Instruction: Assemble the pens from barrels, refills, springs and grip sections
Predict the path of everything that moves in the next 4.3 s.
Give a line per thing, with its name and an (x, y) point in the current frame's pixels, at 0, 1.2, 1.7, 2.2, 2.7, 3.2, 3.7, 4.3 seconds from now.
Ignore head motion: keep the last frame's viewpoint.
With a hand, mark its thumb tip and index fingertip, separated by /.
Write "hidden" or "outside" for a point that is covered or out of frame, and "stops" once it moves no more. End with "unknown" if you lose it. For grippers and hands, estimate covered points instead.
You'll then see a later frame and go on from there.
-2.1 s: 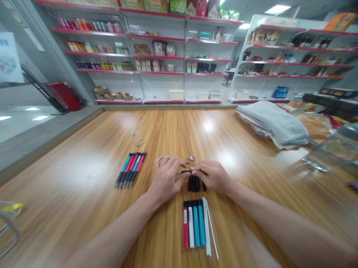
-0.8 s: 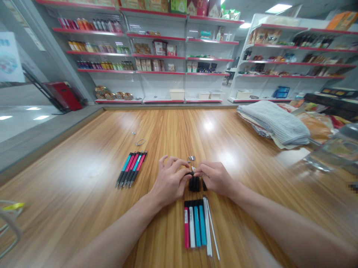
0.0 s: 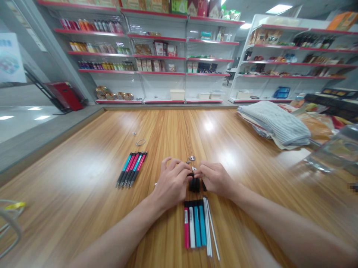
white pen with black grip: (182, 176) hidden (183, 178) (178, 167) (193, 170) (195, 166) (196, 172) (195, 172)
left hand: (190, 176)/(192, 177) (188, 179)/(194, 180) (191, 180)/(197, 178) (186, 175)/(193, 175) (190, 178)/(186, 179) (190, 174)/(190, 173) (196, 181)/(198, 182) (196, 180)/(197, 183)
right hand: (200, 173)/(200, 178) (196, 175)/(201, 179) (199, 176)/(207, 183) (203, 167)/(198, 157) (204, 161)/(202, 153) (205, 162)/(205, 149) (202, 160)/(202, 151) (203, 159)/(201, 148)

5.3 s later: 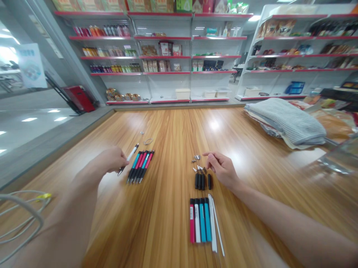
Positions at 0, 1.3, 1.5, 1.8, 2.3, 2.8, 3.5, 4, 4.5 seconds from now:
white pen with black grip: (129, 158) (130, 165) (131, 165) (134, 160) hidden hidden hidden hidden hidden
left hand: (130, 166)/(125, 168) (132, 168)/(132, 161) (134, 166)/(133, 160) (147, 163)/(135, 160) (152, 164)/(138, 164) (152, 163)/(138, 163) (153, 155)/(153, 148) (156, 156)/(155, 147) (153, 155)/(153, 148)
right hand: (211, 156)/(204, 156) (208, 158)/(203, 162) stops

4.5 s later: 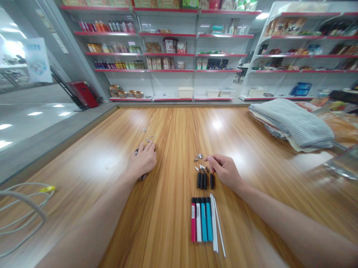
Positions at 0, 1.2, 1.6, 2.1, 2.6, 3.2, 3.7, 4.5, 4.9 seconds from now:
pink pen barrel: (194, 220) (192, 220) (191, 221) (184, 204) (181, 182) (169, 152) (174, 154) (180, 162) (179, 161)
left hand: (155, 153)/(156, 145) (185, 194)/(195, 203) (183, 200)/(193, 204) (183, 188)/(188, 192) (178, 180)/(180, 178) (172, 150)/(177, 153) (177, 153)/(183, 152) (184, 165)/(186, 169) (186, 163)/(190, 164)
right hand: (210, 158)/(205, 162) (212, 157)/(207, 161) (212, 156)/(207, 161) (212, 156)/(208, 162) (212, 156)/(207, 161) (211, 157)/(208, 161) (208, 166)/(206, 164) stops

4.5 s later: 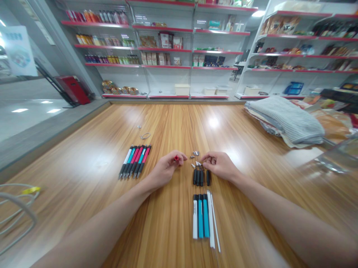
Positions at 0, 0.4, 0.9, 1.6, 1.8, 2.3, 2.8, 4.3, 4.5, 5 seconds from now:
pink pen barrel: (176, 159) (175, 158) (175, 161) (178, 161) (179, 161) (181, 161) (182, 163) (184, 164) stops
small metal spring: (201, 161) (201, 161) (205, 159) (206, 155) (206, 154) (206, 154) (203, 159) (198, 163) stops
left hand: (180, 162)/(182, 166) (182, 160)/(186, 161) (182, 161)/(189, 157) (182, 162)/(190, 157) (182, 161)/(189, 157) (183, 163)/(191, 157) (181, 165)/(189, 167) (191, 169)/(193, 166) stops
right hand: (205, 164)/(202, 162) (205, 162)/(203, 161) (208, 158)/(209, 160) (210, 155)/(209, 157) (210, 154)/(209, 156) (211, 154)/(209, 156) (208, 159)/(206, 161) (203, 161)/(203, 164) stops

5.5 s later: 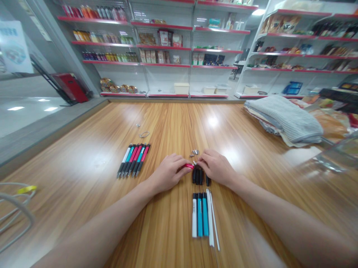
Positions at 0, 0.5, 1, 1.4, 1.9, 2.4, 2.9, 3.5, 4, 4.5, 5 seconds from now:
pink pen barrel: (185, 165) (185, 164) (188, 168) (184, 172) (180, 171) (180, 166) (180, 166) (179, 164) (178, 164) (177, 164) hidden
white pen refill: (215, 220) (215, 220) (215, 220) (215, 220) (217, 221) (233, 195) (204, 152) (201, 156) (191, 167) (185, 159) (186, 163)
small metal spring: (196, 163) (194, 164) (198, 162) (201, 161) (204, 159) (204, 159) hidden hidden hidden (204, 159) (200, 160)
left hand: (191, 169)/(191, 168) (187, 167)/(191, 166) (190, 171)/(194, 168) (191, 175)/(195, 174) (189, 170)/(192, 170) (187, 167)/(189, 166) (186, 166)/(189, 167) (187, 166)/(190, 166) (189, 171)/(193, 168) (182, 163)/(179, 169) (183, 166)/(180, 170)
right hand: (200, 161)/(201, 164) (199, 164)/(195, 164) (197, 169)/(194, 169) (195, 172)/(202, 170) (215, 207)/(233, 205) (226, 190)/(225, 191) (208, 152)/(210, 151) (204, 159)/(204, 158) (197, 171)/(202, 175) (209, 157)/(207, 156) (205, 158)/(203, 160)

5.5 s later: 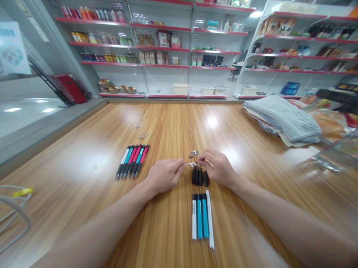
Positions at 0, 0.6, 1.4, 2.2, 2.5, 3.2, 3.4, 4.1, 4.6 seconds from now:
pink pen barrel: hidden hidden (164, 157) hidden hidden (179, 165) (179, 165) (181, 165) (183, 167)
white pen refill: (186, 165) (186, 165) (170, 152) (183, 158) (183, 158) (185, 163) (185, 163) hidden hidden
small metal spring: (196, 163) (191, 164) (175, 147) (187, 157) (187, 156) (189, 162) (189, 162) hidden hidden
black pen grip section: (206, 179) (206, 179) (206, 179) (204, 178) (204, 177) (202, 161) (201, 160) (190, 164) (190, 166)
left hand: (183, 167)/(181, 171) (183, 167)/(182, 170) (171, 156)/(172, 156) (181, 160)/(180, 165) (181, 161)/(180, 165) (183, 165)/(181, 170) (184, 166)/(181, 170) (187, 168)/(189, 161) (188, 170)/(190, 167)
right hand: (202, 161)/(200, 163) (202, 160)/(195, 151) (208, 169)/(205, 170) (211, 178)/(206, 176) (209, 179)/(207, 177) (206, 162)/(205, 161) (206, 161)/(205, 160) (199, 166)/(193, 162) (196, 168)/(194, 165)

